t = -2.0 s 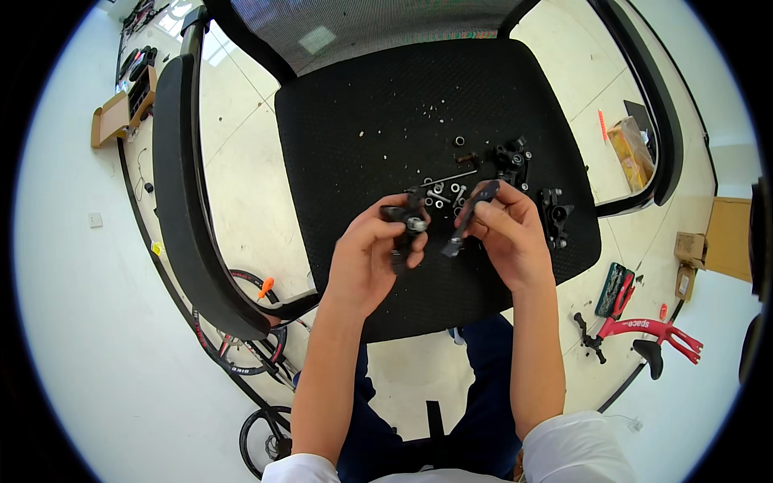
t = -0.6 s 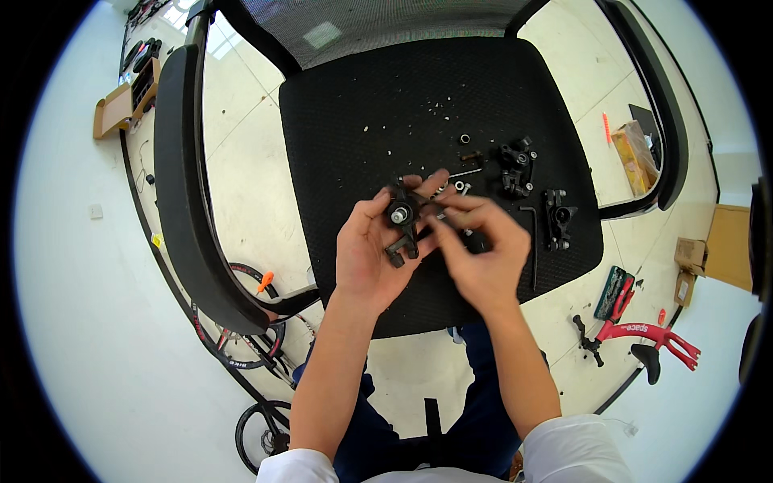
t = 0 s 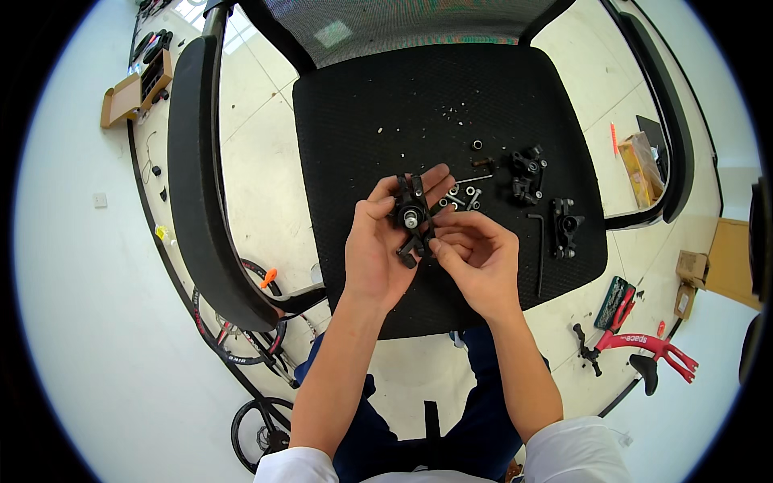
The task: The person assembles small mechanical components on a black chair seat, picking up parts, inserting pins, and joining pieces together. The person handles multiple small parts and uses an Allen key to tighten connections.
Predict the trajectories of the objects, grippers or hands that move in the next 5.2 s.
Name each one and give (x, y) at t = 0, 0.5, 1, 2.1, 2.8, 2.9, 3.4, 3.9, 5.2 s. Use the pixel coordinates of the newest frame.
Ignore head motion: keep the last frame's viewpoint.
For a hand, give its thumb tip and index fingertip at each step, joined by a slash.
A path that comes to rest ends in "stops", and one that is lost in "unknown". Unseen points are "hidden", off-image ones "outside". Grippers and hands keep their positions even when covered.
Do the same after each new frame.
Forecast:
black brake caliper: (411, 222) (417, 224) (424, 215) (428, 232) (428, 233) (427, 234) (428, 236) (434, 236) (423, 234)
black caliper mounting bracket: (428, 239) (427, 237) (435, 207) (429, 214) (430, 214) (428, 216) (427, 221) (440, 212) (422, 195)
left hand: (390, 199)/(416, 177) (394, 201)/(415, 169) (402, 185)/(418, 181) (398, 202)/(402, 203) (396, 202)/(402, 208) (396, 203)/(400, 209) (403, 213)/(403, 215) (409, 207)/(401, 210) (431, 244)/(425, 218)
right hand: (434, 244)/(436, 222) (425, 253)/(430, 224) (447, 234)/(445, 204) (464, 221)/(457, 211) (463, 218)/(458, 212) (459, 220)/(454, 214) (482, 208)/(475, 190) (485, 218)/(487, 212) (463, 234)/(462, 224)

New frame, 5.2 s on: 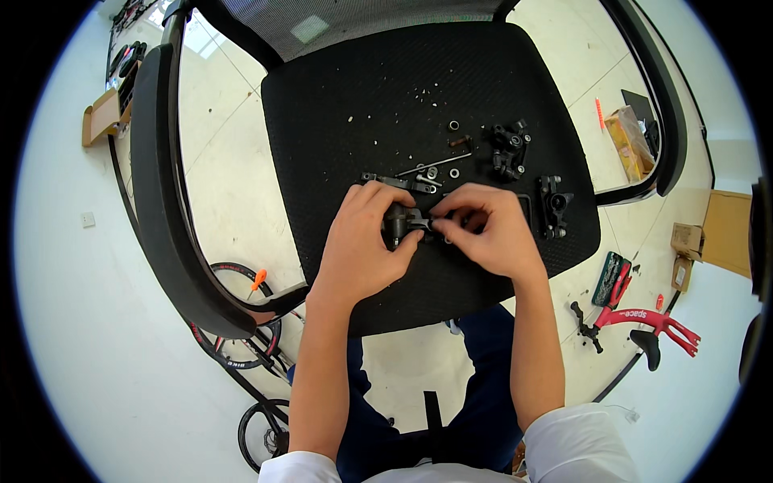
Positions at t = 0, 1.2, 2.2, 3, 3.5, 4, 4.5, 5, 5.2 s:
black brake caliper: (403, 223) (389, 220) (396, 190) (421, 227) stops
black caliper mounting bracket: (400, 182) (400, 182) (400, 182) (400, 182) (406, 174) (426, 182) (416, 189) stops
silver bolt with washer: hidden (460, 218) (461, 192) (467, 186) (450, 189) (430, 192) (427, 202) stops
left hand: (412, 233)/(404, 206) (407, 230)/(394, 207) (391, 194)/(395, 198) (378, 200)/(380, 178) (392, 192)/(390, 181) (409, 208)/(410, 183) (417, 215)/(411, 184) stops
right hand: (445, 219)/(444, 209) (472, 223)/(475, 215) (469, 199)/(466, 189) (467, 193)/(470, 185) (455, 196)/(454, 183) (437, 201)/(433, 187) (436, 207)/(433, 196) (436, 188)/(432, 210) (444, 190)/(440, 198)

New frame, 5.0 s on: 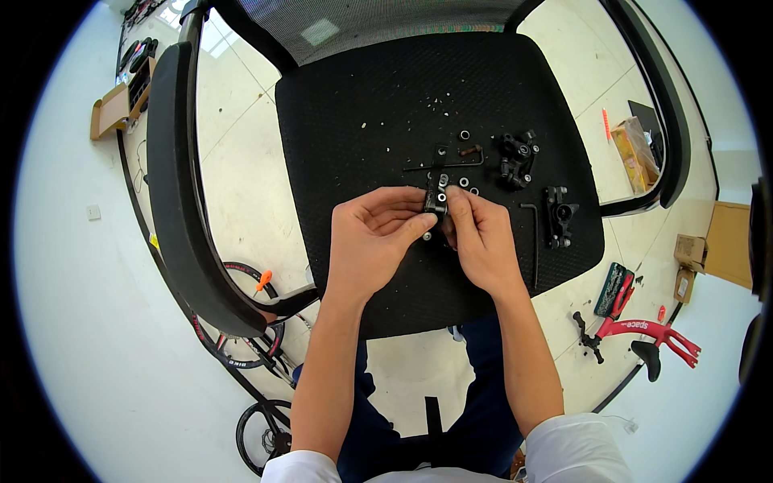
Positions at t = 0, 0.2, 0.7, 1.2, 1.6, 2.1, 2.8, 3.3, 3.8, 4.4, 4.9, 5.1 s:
black caliper mounting bracket: (431, 196) (429, 195) (431, 196) (430, 194) (363, 152) (375, 158) (447, 201) (442, 209) (440, 208) (439, 210) stops
silver bolt with washer: (442, 209) (439, 207) (441, 211) (438, 209) (380, 176) (391, 188) (450, 236) stops
silver bolt with washer: hidden hidden hidden hidden hidden (464, 228) (469, 182) (457, 187) (456, 189) (456, 190) (460, 191) (462, 193)
left hand: (429, 220)/(423, 193) (430, 219)/(423, 192) (431, 219)/(423, 193) (427, 221)/(421, 192) (369, 191)/(373, 170) (378, 199)/(383, 177) (440, 243)/(434, 193) (437, 249)/(436, 195) (435, 249)/(435, 196) (432, 249)/(432, 196) (437, 251)/(439, 197) (435, 251)/(440, 197)
right hand: (444, 196)/(439, 217) (452, 198)/(448, 206) (451, 201)/(448, 216) (453, 196)/(446, 229) (449, 198)/(445, 186) (474, 235)/(479, 222) (475, 192)/(473, 174) (466, 192)/(461, 184) (465, 183)/(456, 196) (459, 186)/(458, 195) (466, 181)/(466, 202) (470, 173)/(463, 212)

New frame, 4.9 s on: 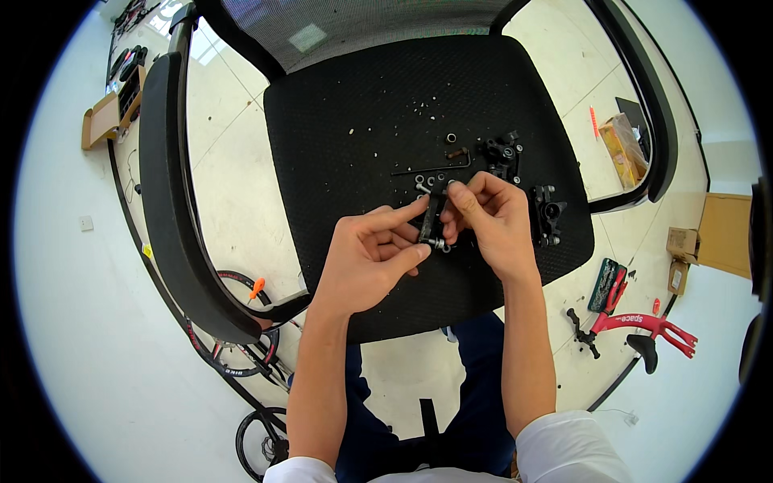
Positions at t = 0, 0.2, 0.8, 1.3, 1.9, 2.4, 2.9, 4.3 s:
black caliper mounting bracket: (431, 214) (431, 216) (390, 215) (409, 231) (417, 233) (420, 236) (422, 240) (434, 227)
silver bolt with washer: (436, 243) (435, 243) (392, 235) (416, 256) (432, 260) (431, 263) (432, 265) hidden
silver bolt with washer: (446, 193) (448, 195) hidden hidden (431, 208) (431, 210) (437, 212) (451, 228)
large black Allen key: (522, 237) (522, 237) (522, 237) (522, 237) (522, 237) (522, 237) (516, 217) (476, 285)
left hand: (425, 253)/(425, 200) (423, 253)/(426, 200) (391, 248)/(378, 195) (414, 221)/(412, 211) (419, 216)/(421, 212) (423, 221)/(424, 217) (424, 219)/(426, 219) (427, 236)/(431, 215)
right hand: (451, 183)/(452, 204) (455, 176)/(449, 213) (429, 179)/(419, 207) (427, 185)/(419, 226) (438, 210)/(441, 213) (435, 204)/(439, 223) (513, 211)/(516, 205) (463, 222)/(465, 225)

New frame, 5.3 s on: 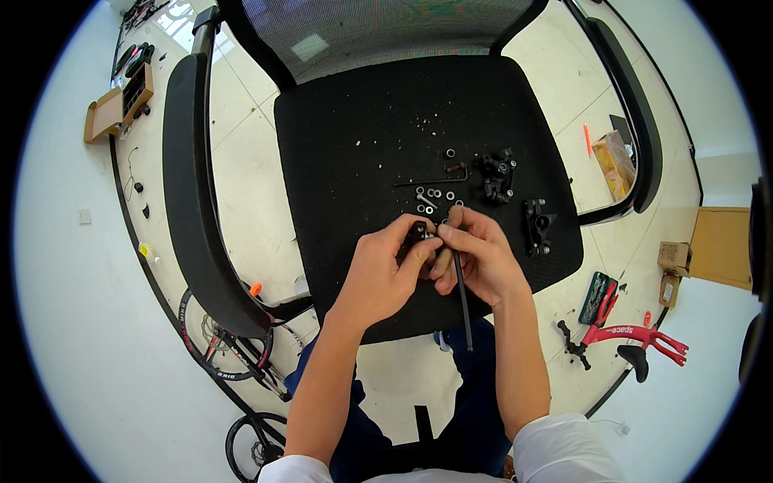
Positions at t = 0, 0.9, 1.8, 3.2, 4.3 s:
black caliper mounting bracket: (417, 234) (390, 238) (407, 246) (403, 249) (421, 248)
large black Allen key: (463, 296) hidden hidden (504, 198) (460, 220)
left hand: (432, 240)/(431, 236) (410, 218)/(415, 236) (426, 234)/(434, 251) (409, 213)/(426, 224) (439, 250)/(435, 260)
right hand: (447, 226)/(451, 233) (448, 299)/(455, 254) (470, 276)/(449, 238) (507, 214)/(493, 213) (470, 194)/(457, 178)

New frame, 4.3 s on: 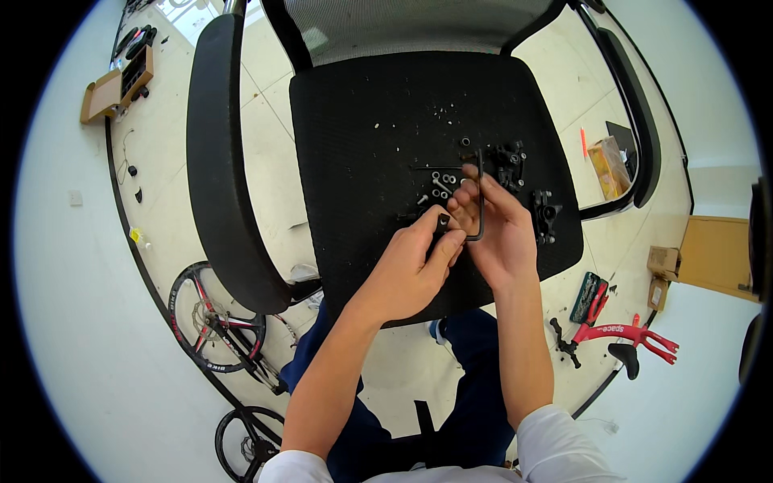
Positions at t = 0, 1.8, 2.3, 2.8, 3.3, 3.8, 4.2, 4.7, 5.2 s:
black caliper mounting bracket: (441, 229) (429, 215) (441, 234) (423, 220) (425, 218) (450, 230) (454, 235) (446, 234) (445, 250)
large black Allen key: (481, 203) (466, 263) (492, 222) (465, 269) (447, 286) (498, 229) (510, 191) hidden hidden
left hand: (459, 231)/(454, 242) (442, 213)/(432, 215) (464, 237)/(459, 249) (442, 215)/(435, 231) (451, 210)/(444, 234) (471, 224)/(465, 247) (475, 225)/(468, 249) (471, 224)/(462, 249) (437, 200)/(482, 230)
right hand: (488, 180)/(475, 165) (478, 274)/(464, 248) (499, 194)/(496, 202) (461, 303)/(473, 273) (474, 329)/(444, 300) (520, 306)/(474, 243) (507, 267)/(470, 226) (498, 232)/(480, 206) (492, 258)/(488, 203)

